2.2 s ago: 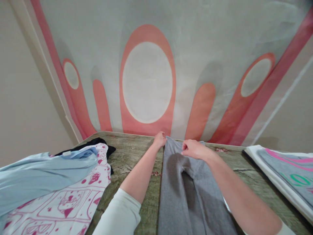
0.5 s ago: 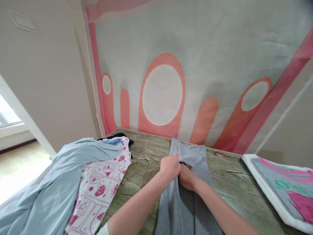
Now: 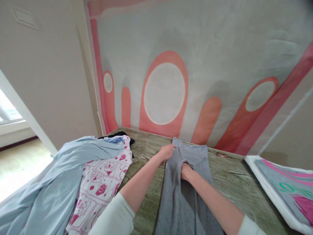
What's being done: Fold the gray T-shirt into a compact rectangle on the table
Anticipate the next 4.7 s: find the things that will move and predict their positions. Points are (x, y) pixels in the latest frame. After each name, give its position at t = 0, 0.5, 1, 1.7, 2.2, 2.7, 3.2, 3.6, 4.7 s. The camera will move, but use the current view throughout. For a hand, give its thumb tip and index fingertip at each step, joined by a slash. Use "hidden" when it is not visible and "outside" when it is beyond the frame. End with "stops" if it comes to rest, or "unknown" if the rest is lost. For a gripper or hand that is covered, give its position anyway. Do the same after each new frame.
left hand: (173, 149)/(176, 148) (180, 149)/(181, 146) (181, 151)/(182, 147) (175, 153)/(176, 147) (173, 163)/(176, 157) (173, 164)/(176, 157) (172, 163)/(175, 158) (172, 164)/(175, 159) (179, 171)/(178, 175)

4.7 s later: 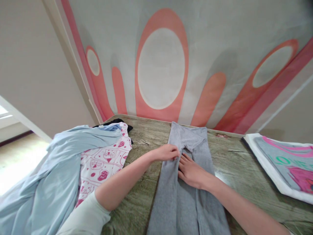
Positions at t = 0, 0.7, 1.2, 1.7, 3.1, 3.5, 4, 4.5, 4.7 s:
plain gray T-shirt: (188, 172) (186, 173) (187, 175) hidden (185, 160) (185, 157) stops
left hand: (178, 153)/(178, 157) (172, 150)/(177, 144) (173, 151)/(177, 144) (174, 151)/(176, 144) (175, 134)/(173, 128) (175, 133)/(172, 128) (176, 132)/(170, 127) (176, 133)/(174, 128) (176, 133)/(174, 128)
right hand: (176, 172)/(171, 165) (173, 185)/(170, 177) (173, 234)/(165, 208) unknown

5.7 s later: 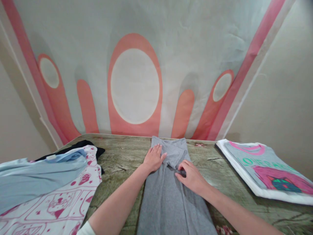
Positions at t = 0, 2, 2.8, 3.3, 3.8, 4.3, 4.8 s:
plain gray T-shirt: (171, 184) (172, 182) (181, 180) (178, 179) stops
left hand: (166, 155)/(162, 147) (157, 151)/(156, 149) (158, 145)/(162, 149) (169, 148)/(171, 146) (163, 155)/(159, 149) (163, 154)/(159, 148) unknown

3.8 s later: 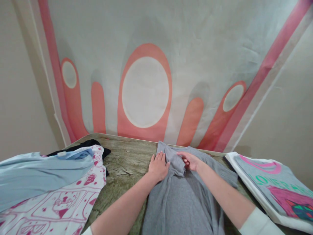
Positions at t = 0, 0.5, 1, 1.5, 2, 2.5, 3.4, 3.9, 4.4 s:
plain gray T-shirt: (183, 189) (183, 189) (183, 191) (183, 191) (183, 189) (182, 191) (183, 194) stops

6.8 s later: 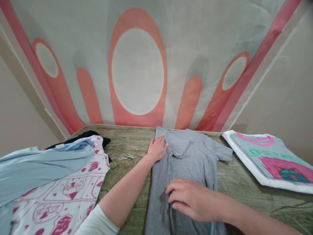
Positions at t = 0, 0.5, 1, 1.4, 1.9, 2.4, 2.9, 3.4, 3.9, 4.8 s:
left hand: (167, 144)/(165, 139) (167, 145)/(164, 139) (165, 141)/(163, 136) (163, 155)/(163, 148) outside/(160, 205) outside outside outside/(177, 233) (203, 222)/(200, 203) (221, 227)/(217, 223)
right hand: (175, 207)/(167, 205) (177, 188)/(166, 186) (176, 183)/(166, 174) (180, 149)/(178, 142) (182, 150)/(180, 142) (168, 162)/(163, 156) (167, 164)/(163, 154) (184, 166)/(178, 156) (222, 175)/(214, 170) (216, 145)/(220, 147)

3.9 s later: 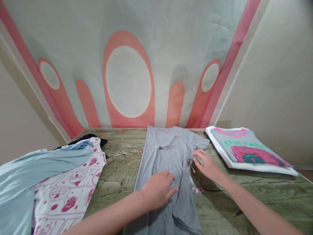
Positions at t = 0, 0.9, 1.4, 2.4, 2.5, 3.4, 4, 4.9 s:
plain gray T-shirt: (166, 171) (169, 167) (168, 166) (164, 165) (163, 165) (164, 169) stops
left hand: (173, 191)/(174, 181) (187, 195)/(186, 193) (192, 208)/(196, 194) (188, 195)/(187, 201) (180, 179)/(178, 183) (175, 156)/(173, 154) (173, 155)/(173, 155) (180, 161)/(181, 156)
right hand: (196, 161)/(191, 158) (199, 139)/(202, 141) (183, 119)/(182, 121) (180, 169)/(176, 163) (184, 182)/(178, 175) (189, 213)/(184, 199) (195, 214)/(186, 199) (197, 209)/(190, 203)

